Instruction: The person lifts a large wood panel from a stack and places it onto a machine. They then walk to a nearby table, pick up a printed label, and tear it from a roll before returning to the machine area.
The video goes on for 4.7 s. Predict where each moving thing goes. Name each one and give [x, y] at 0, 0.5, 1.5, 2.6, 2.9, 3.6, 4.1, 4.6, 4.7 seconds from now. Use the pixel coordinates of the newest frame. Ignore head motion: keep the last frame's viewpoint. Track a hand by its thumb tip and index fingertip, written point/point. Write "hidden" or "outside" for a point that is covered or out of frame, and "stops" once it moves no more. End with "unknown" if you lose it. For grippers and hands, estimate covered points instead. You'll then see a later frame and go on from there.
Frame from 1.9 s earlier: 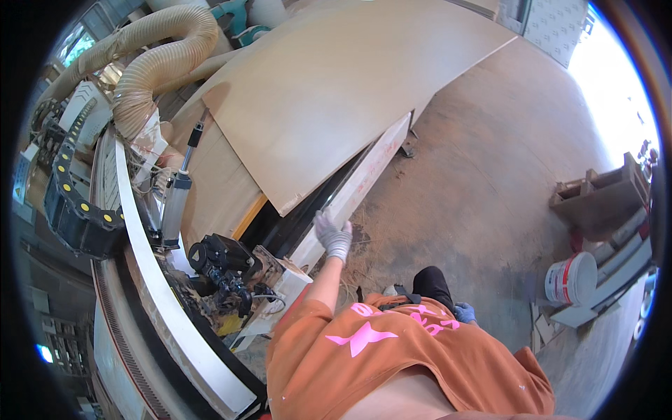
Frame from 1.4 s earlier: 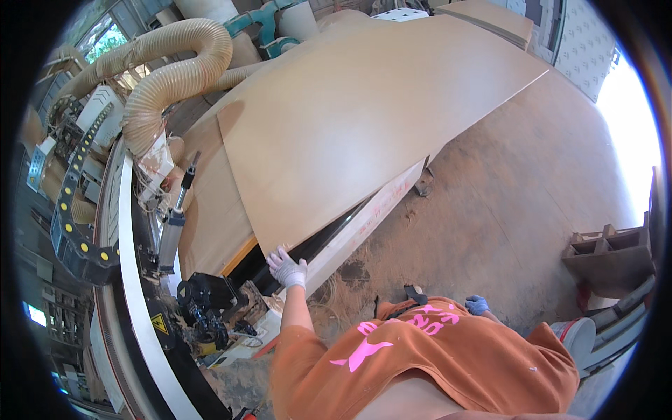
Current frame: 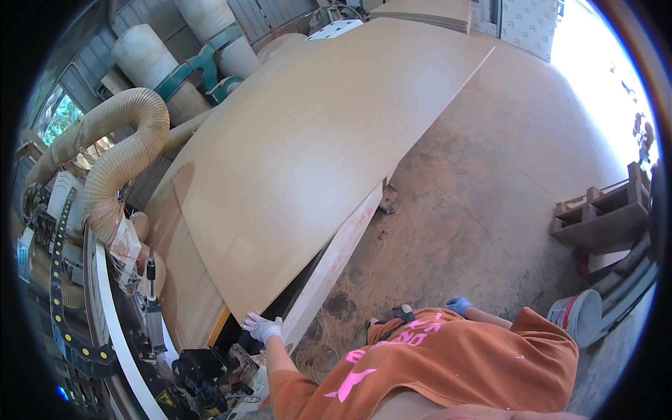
right hand: [447, 308]/[447, 305] [446, 309]/[446, 306] [448, 308]/[449, 305] [414, 299]/[413, 297] [416, 288]/[415, 286] [389, 334]/[386, 331] [367, 414]/[365, 412] outside outside

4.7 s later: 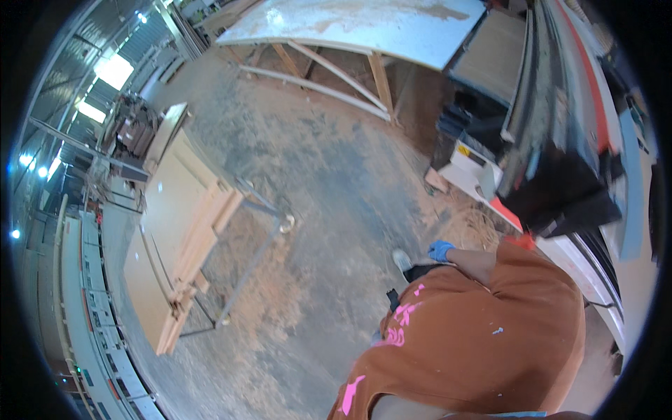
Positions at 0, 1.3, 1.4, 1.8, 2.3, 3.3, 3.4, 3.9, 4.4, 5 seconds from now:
left hand: [379, 318]/[378, 315] [263, 149]/[263, 154] [258, 150]/[259, 155] [235, 138]/[238, 143] [220, 109]/[221, 112] [199, 99]/[200, 101] [200, 91]/[201, 93] [212, 76]/[214, 77] [215, 66]/[217, 68] [217, 56]/[219, 59]
right hand: [427, 257]/[428, 254] [347, 117]/[351, 120] [326, 103]/[330, 104] [252, 96]/[255, 97] [272, 87]/[275, 89] [232, 39]/[236, 36] [235, 37]/[241, 33] [244, 30]/[248, 27] stops

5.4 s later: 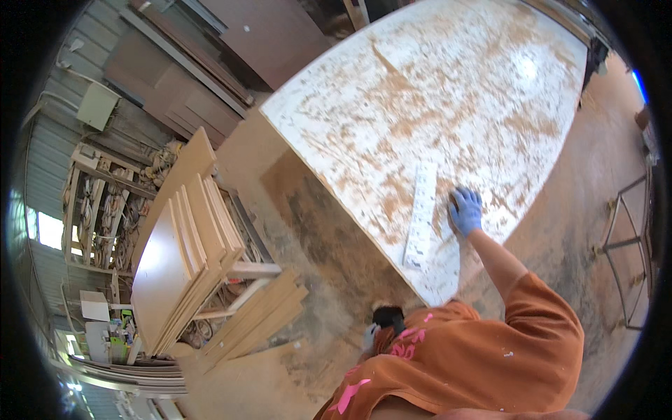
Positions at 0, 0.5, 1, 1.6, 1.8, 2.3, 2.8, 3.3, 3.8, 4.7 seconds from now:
long white strip of printed labels: hidden hidden [326, 89] [326, 89] [326, 89] [326, 89] [326, 89] [326, 89] [317, 97] [312, 85]
left hand: [383, 326]/[388, 325] [328, 312]/[329, 312] [301, 266]/[302, 266] [272, 209]/[279, 210] [247, 185]/[251, 188] [250, 148]/[252, 149] [260, 122]/[263, 123] [264, 111]/[267, 113] [268, 119]/[271, 117] [273, 114]/[273, 116]
right hand: [452, 204]/[455, 192] [457, 193]/[461, 191] [455, 169]/[467, 171] [308, 114]/[313, 106] [301, 106]/[308, 99] [303, 93]/[311, 87] [311, 88]/[316, 81] [301, 85]/[305, 80] [298, 114]/[302, 115] [299, 97]/[302, 97]

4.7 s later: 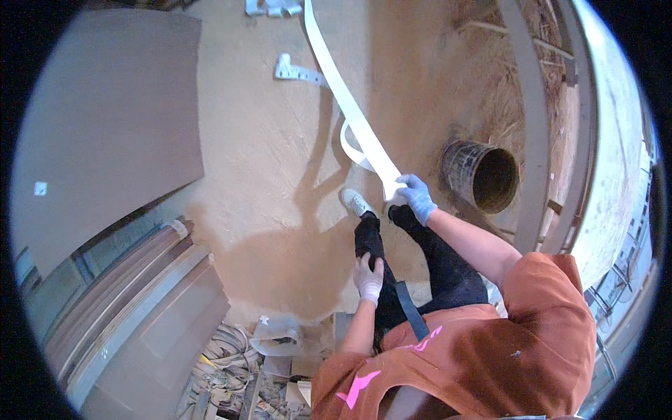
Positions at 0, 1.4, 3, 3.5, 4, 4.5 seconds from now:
long white strip of printed labels: [362, 131] [336, 100] [376, 140] [357, 173] [352, 174] [355, 182]
left hand: [381, 261]/[367, 254] [344, 226]/[318, 132] [369, 332]/[380, 281] [362, 316]/[376, 269] [330, 296]/[344, 284] [337, 329]/[339, 317]
right hand: [399, 192]/[397, 182] [438, 230]/[433, 192] [550, 144]/[523, 143] [463, 226]/[404, 197] [434, 248]/[393, 217] [460, 213]/[397, 198]

